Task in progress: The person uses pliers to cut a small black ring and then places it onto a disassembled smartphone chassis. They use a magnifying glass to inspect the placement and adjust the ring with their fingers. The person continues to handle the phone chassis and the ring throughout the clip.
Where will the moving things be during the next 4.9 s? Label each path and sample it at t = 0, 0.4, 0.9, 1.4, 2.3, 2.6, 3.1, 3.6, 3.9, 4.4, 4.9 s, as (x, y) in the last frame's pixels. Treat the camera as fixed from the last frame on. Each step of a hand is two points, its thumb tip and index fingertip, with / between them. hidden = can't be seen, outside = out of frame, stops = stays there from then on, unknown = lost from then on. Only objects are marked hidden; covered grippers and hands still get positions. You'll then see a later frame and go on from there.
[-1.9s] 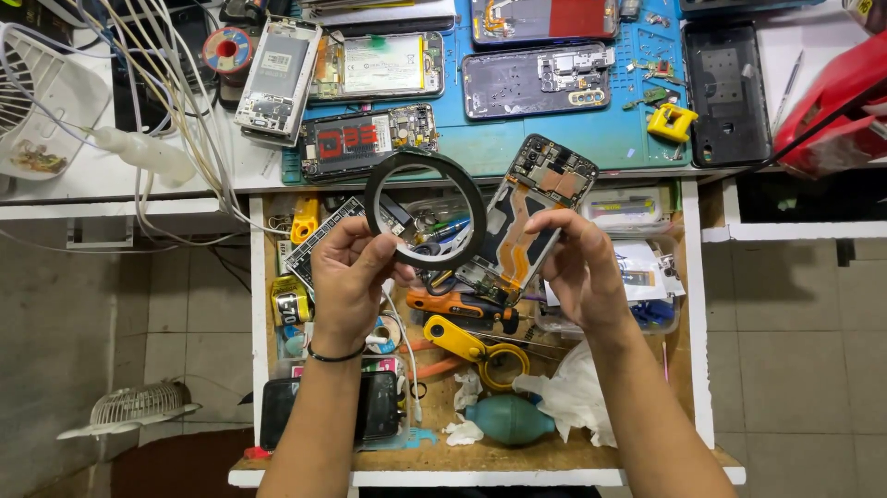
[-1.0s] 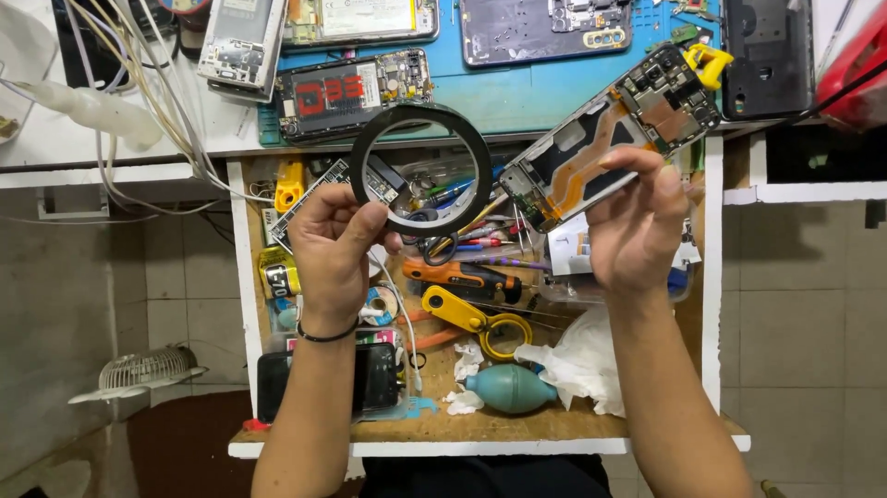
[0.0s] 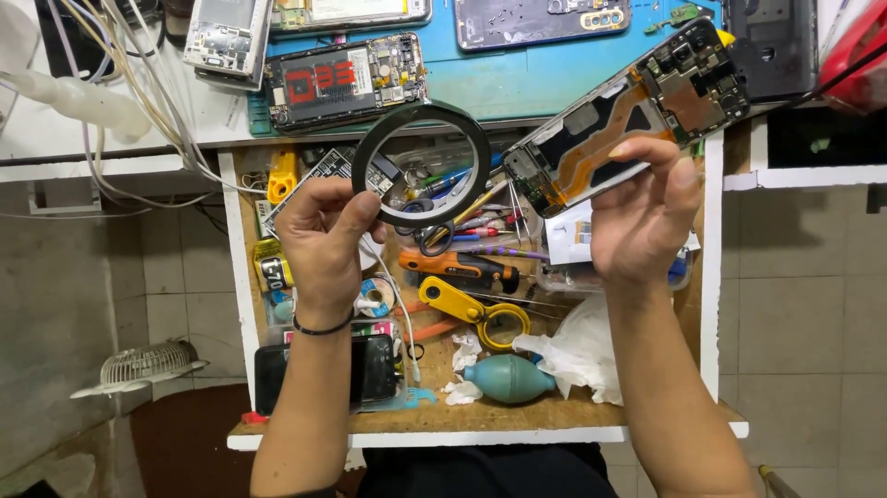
disassembled phone chassis with orange flex cable: (625, 119) (629, 120) (634, 128) (629, 132) (570, 152) (544, 170) (533, 178) (527, 182) (525, 182) (513, 188) (512, 191)
thin black tape roll (ring): (421, 165) (418, 164) (421, 165) (423, 165) (460, 229) stops
left hand: (372, 194)/(365, 186) (372, 193)/(365, 185) (373, 193)/(366, 186) (375, 193)/(368, 188) (473, 230)/(477, 204) (478, 228)/(483, 218) (471, 229)/(473, 231) (470, 231)/(472, 231) (467, 231)/(474, 231) (465, 242)/(469, 235) (461, 247)/(461, 241)
right hand: (690, 160)/(626, 149) (671, 171)/(612, 166) (620, 197)/(583, 176) (621, 192)/(584, 178) (592, 172)/(556, 174) (558, 188)/(523, 189) (543, 194)/(509, 198) (538, 198)/(504, 204) (536, 198)/(503, 205) (521, 207)/(490, 215) (517, 212)/(487, 219)

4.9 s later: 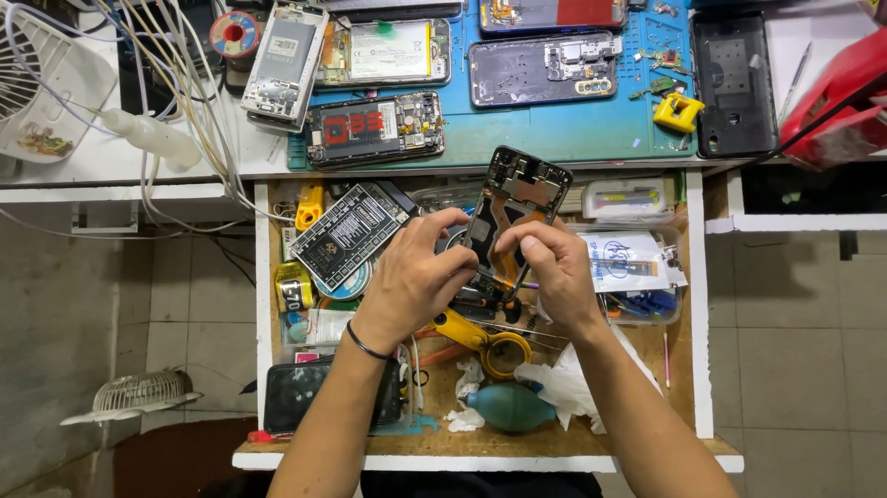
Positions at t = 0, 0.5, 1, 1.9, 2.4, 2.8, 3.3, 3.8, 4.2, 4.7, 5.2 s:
disassembled phone chassis with orange flex cable: (514, 221) (499, 245) (484, 270) (484, 257) stops
left hand: (467, 271)/(467, 265) (437, 238)/(431, 232) (444, 233)/(440, 221) (472, 265)/(465, 261) (459, 257)/(458, 243) (475, 265)/(475, 257) (466, 260)/(461, 258) (453, 251)/(454, 245) (466, 259)/(463, 257) stops
right hand: (518, 238)/(492, 244) (513, 240)/(493, 243) (491, 251)/(524, 162) (479, 255)/(477, 260) (488, 251)/(484, 254) (485, 254)/(483, 256) (501, 247)/(527, 180) (503, 247)/(544, 172) (479, 261)/(471, 251) stops

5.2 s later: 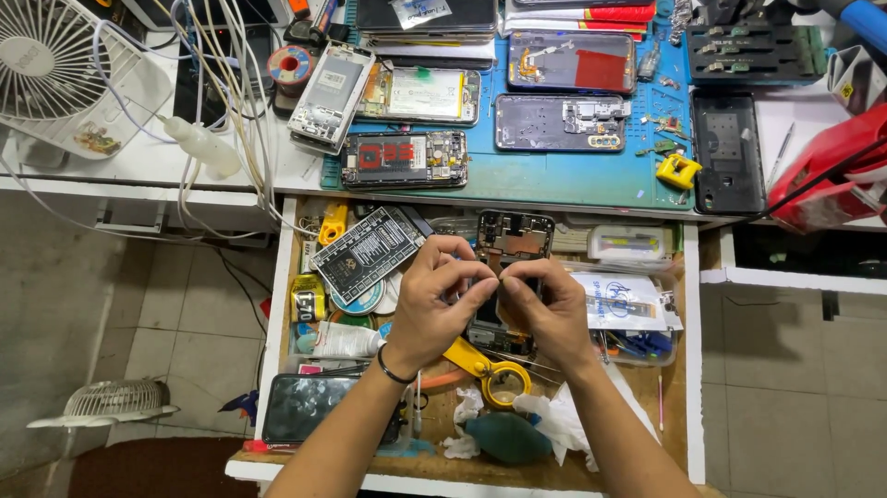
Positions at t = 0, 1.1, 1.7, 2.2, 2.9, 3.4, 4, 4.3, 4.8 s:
left hand: (495, 278)/(493, 275) (479, 263)/(475, 262) (479, 261)/(475, 263) (479, 262)/(470, 267) (482, 265)/(478, 261) (479, 263)/(477, 263) stops
right hand: (506, 279)/(502, 276) (513, 287)/(565, 227) (511, 288)/(560, 229) (514, 281)/(562, 220) (518, 278)/(566, 217) (515, 278)/(563, 215) stops

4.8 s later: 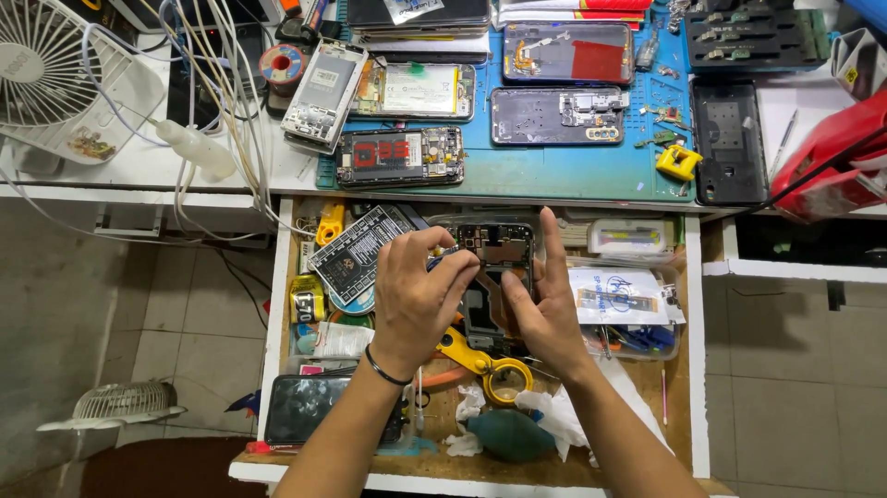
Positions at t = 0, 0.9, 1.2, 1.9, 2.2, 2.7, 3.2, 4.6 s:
left hand: (472, 263)/(469, 265) (471, 264)/(467, 264) (471, 265)/(463, 268) (477, 267)/(449, 245) (486, 266)/(452, 249) (485, 268)/(469, 225) (487, 266)/(480, 239) (486, 269)/(479, 240)
right hand: (510, 276)/(553, 209) (507, 286)/(541, 225) (510, 281)/(547, 217) (513, 273)/(557, 206) (513, 275)/(559, 209) (517, 274)/(566, 208) (509, 276)/(556, 209) (509, 277)/(556, 209)

